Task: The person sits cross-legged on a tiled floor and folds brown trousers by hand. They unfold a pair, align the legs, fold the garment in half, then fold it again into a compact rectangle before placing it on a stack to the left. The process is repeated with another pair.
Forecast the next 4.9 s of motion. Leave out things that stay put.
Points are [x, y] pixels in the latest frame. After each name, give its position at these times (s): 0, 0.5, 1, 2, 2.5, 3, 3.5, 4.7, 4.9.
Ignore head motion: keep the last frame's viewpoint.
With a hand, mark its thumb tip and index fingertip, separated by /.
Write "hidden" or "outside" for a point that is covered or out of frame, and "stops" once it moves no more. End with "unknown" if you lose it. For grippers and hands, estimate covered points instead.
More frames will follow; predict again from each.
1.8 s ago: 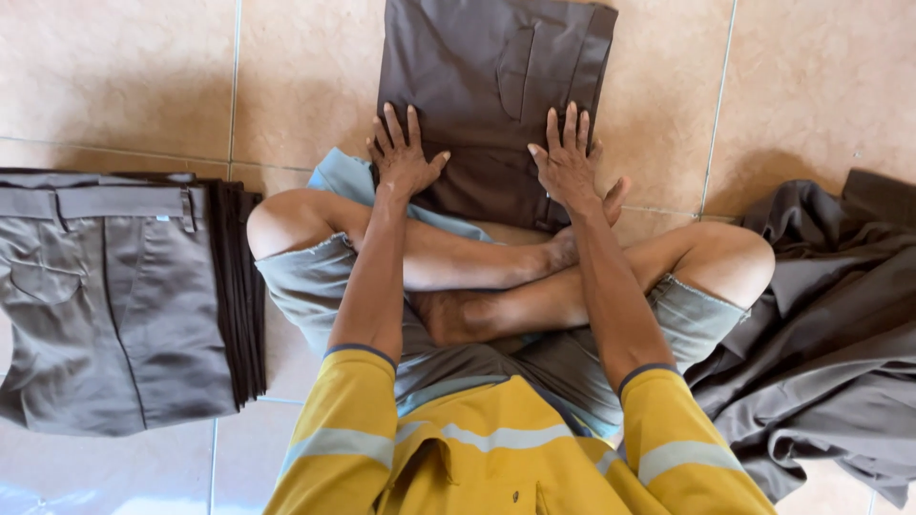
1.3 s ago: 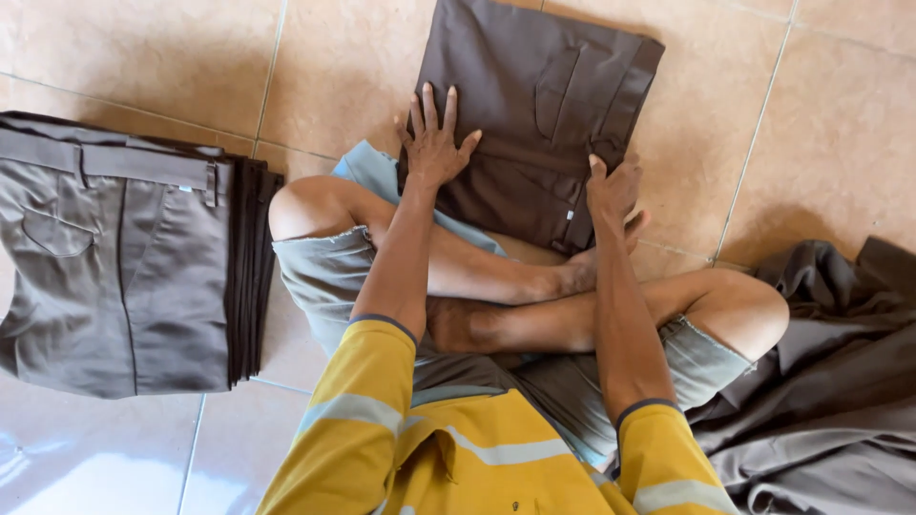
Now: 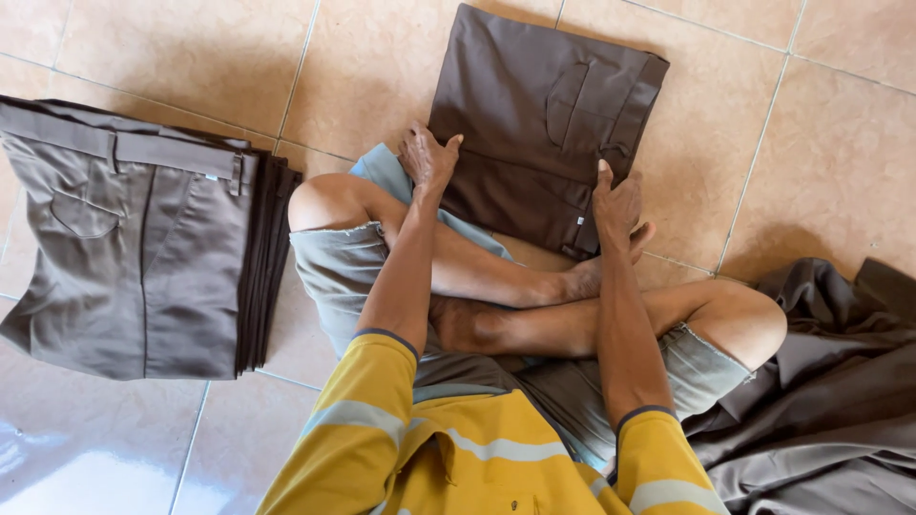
brown trousers: [541, 126] [546, 135] [534, 152] [62, 284] [107, 250] stops
left hand: [459, 138]/[419, 126] [458, 136]/[423, 129] [455, 148]/[439, 130] [29, 394]/[35, 380] [112, 335]/[68, 341] [144, 313]/[81, 320] [474, 189]/[437, 126] [839, 479]/[851, 410] [758, 415]/[774, 401]
right hand: [599, 165]/[640, 173] [606, 178]/[640, 172] [613, 164]/[630, 163] [86, 166]/[65, 110] [119, 192]/[96, 160] [207, 163]/[181, 113] [613, 184]/[676, 154] [702, 429]/[701, 443] [692, 461]/[688, 463]

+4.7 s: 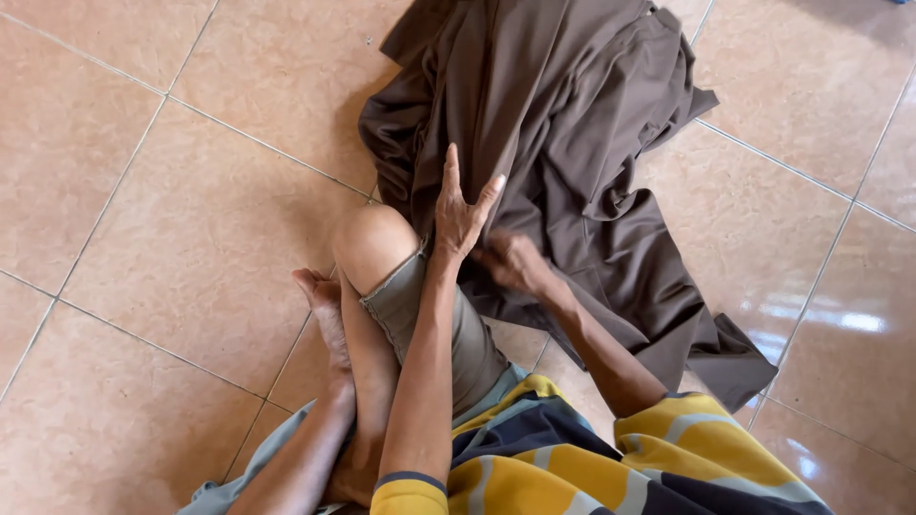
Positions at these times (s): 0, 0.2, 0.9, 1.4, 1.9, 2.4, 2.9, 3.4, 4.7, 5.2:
brown trousers: [537, 122] [533, 124] [533, 128] [516, 128] [361, 203] [155, 433] [237, 420] [91, 483] [201, 395] [216, 406]
left hand: [502, 177]/[452, 139] [475, 193]/[467, 173] [488, 188]/[451, 173] [436, 191]/[432, 179] [169, 270]/[175, 255] outside [164, 455]/outside outside [224, 387]/[170, 390] [267, 384]/[219, 404]
right hand: [471, 257]/[488, 258] [477, 296]/[489, 290] [490, 262]/[498, 257] [483, 272]/[522, 226] [374, 294]/[365, 239] outside/[104, 487] [338, 384]/[315, 350] outside [277, 392]/[289, 384] [245, 347]/[250, 342]

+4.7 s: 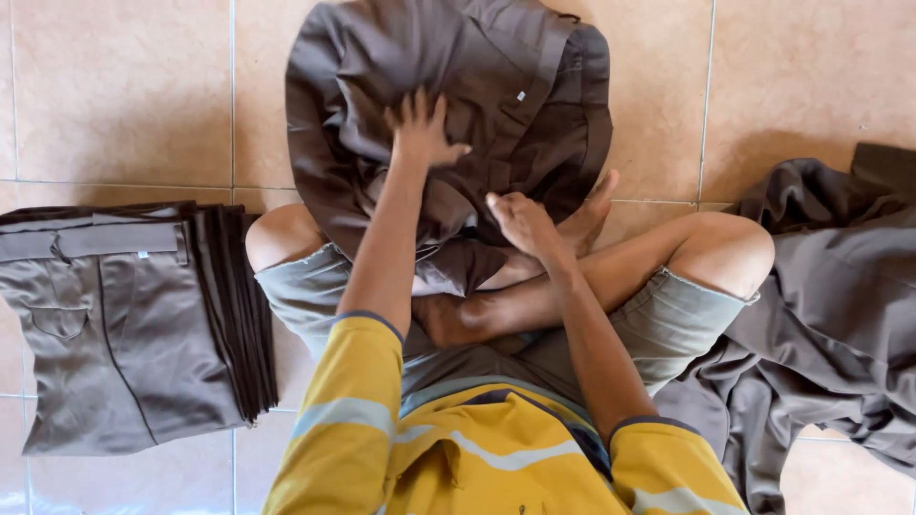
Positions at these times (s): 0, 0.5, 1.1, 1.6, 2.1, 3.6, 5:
brown trousers: [451, 129] [441, 146] [437, 148] [441, 159] [441, 165] [405, 125] [449, 123]
left hand: [468, 147]/[442, 97] [481, 183]/[441, 147] [522, 179]/[530, 104] [497, 153]/[503, 148] [376, 133]/[385, 137] [397, 6]/outside [225, 141]/[221, 155]
right hand: [493, 202]/[492, 205] [515, 149]/[519, 150] [536, 150]/[535, 153] [533, 163]/[533, 120] [530, 234]/[557, 232] [422, 244]/[420, 202] [611, 160]/[611, 132]

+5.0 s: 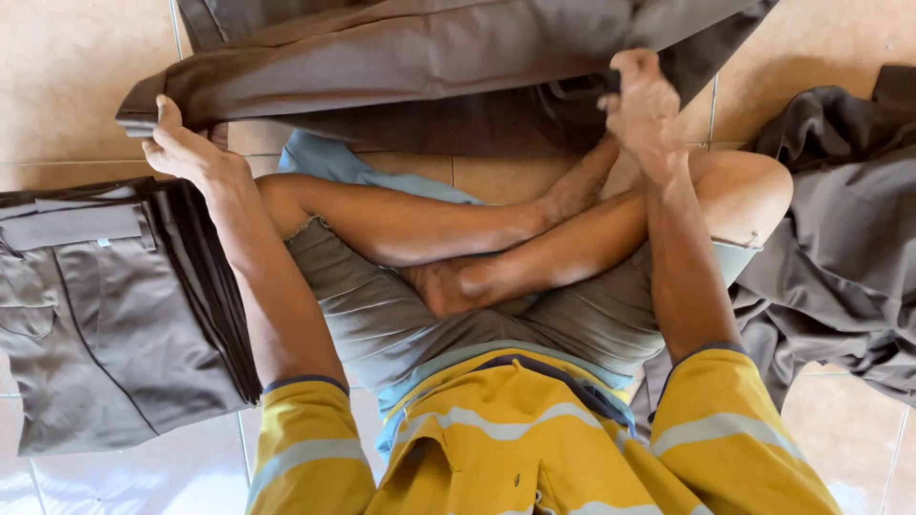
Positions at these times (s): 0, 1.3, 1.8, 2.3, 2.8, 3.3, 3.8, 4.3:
brown trousers: [429, 64] [423, 78] [425, 83] [423, 83] [419, 88] [406, 69] [406, 67] outside
left hand: [166, 101]/[166, 118] [163, 129]/[167, 135] [162, 130]/[170, 131] [164, 128]/[171, 132] [166, 129]/[171, 132] [177, 127]/[177, 127] [526, 83]/[469, 25] outside
right hand: [613, 98]/[614, 65] [566, 99]/[566, 98] [568, 69]/[603, 49] [632, 50]/[649, 70] [580, 133]/[572, 118] [681, 54]/[662, 40] [653, 49]/[645, 47] [633, 65]/[649, 25]

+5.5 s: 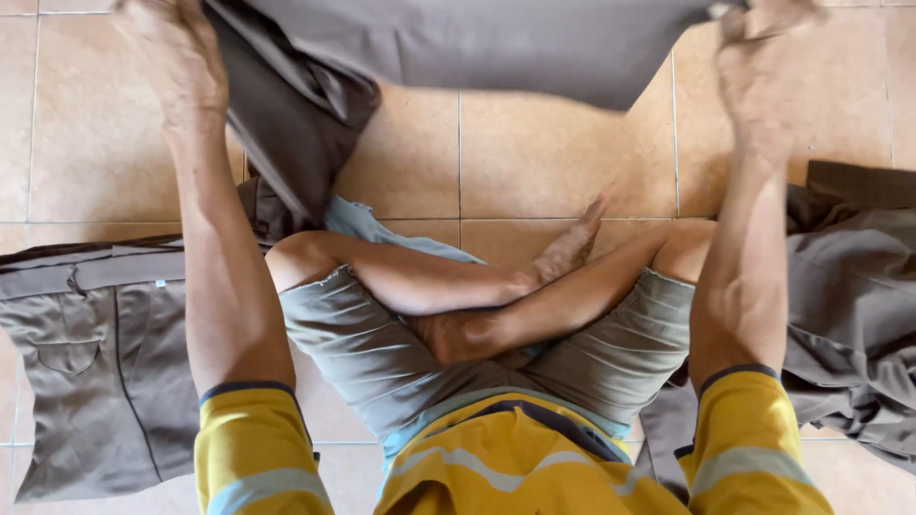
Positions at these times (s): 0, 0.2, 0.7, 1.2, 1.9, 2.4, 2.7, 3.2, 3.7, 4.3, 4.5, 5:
brown trousers: [401, 50] [313, 60] [414, 129] [411, 120] [423, 148] [425, 147] [415, 140] [405, 143] [419, 138] [447, 133] [429, 122] [408, 131]
left hand: outside/[174, 30] [174, 20]/outside [391, 180]/[387, 161] [408, 204]/[408, 185] [412, 198]/[411, 200] [424, 203]/[418, 168] [420, 203]/[416, 170] [436, 210]/[429, 180] [444, 205]/[434, 185] [434, 203]/[433, 190] stops
right hand: [729, 11]/[779, 47] [791, 48]/[773, 18] [590, 179]/[585, 165] [598, 156]/[605, 159] [608, 159]/[620, 174] [580, 159]/[574, 136] [610, 152]/[628, 161] [572, 128]/[572, 140] [607, 149]/[614, 141] [635, 163]/[644, 148] [592, 136]/[584, 124] [588, 140]/[599, 141]

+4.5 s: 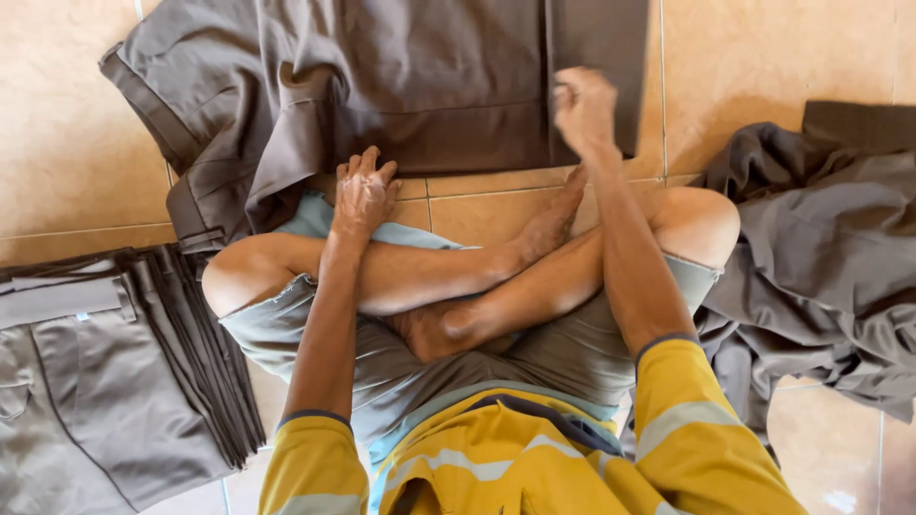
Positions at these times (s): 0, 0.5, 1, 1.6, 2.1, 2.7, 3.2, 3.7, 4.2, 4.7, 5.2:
brown trousers: [379, 89] [356, 100] [429, 109] [424, 113] [390, 111] [381, 108] [390, 105] [436, 132] [357, 114] [408, 93] [430, 85]
left hand: [398, 183]/[392, 171] [398, 185]/[387, 174] [397, 184]/[385, 173] [395, 181]/[378, 149] [334, 177]/[309, 142] [411, 144]/[397, 139] [411, 144]/[402, 141] [457, 178]/[452, 160] [438, 181]/[451, 179] [471, 189]/[469, 191] [405, 153]/[366, 124]
right hand: [570, 93]/[561, 78] [566, 94]/[578, 93] [489, 141]/[523, 128] [504, 111]/[512, 97] [501, 130]/[492, 110] [581, 89]/[600, 89] [584, 91]/[604, 90] [672, 51]/[685, 62] [345, 65]/[344, 64] [514, 121]/[537, 112] [441, 165]/[447, 125]

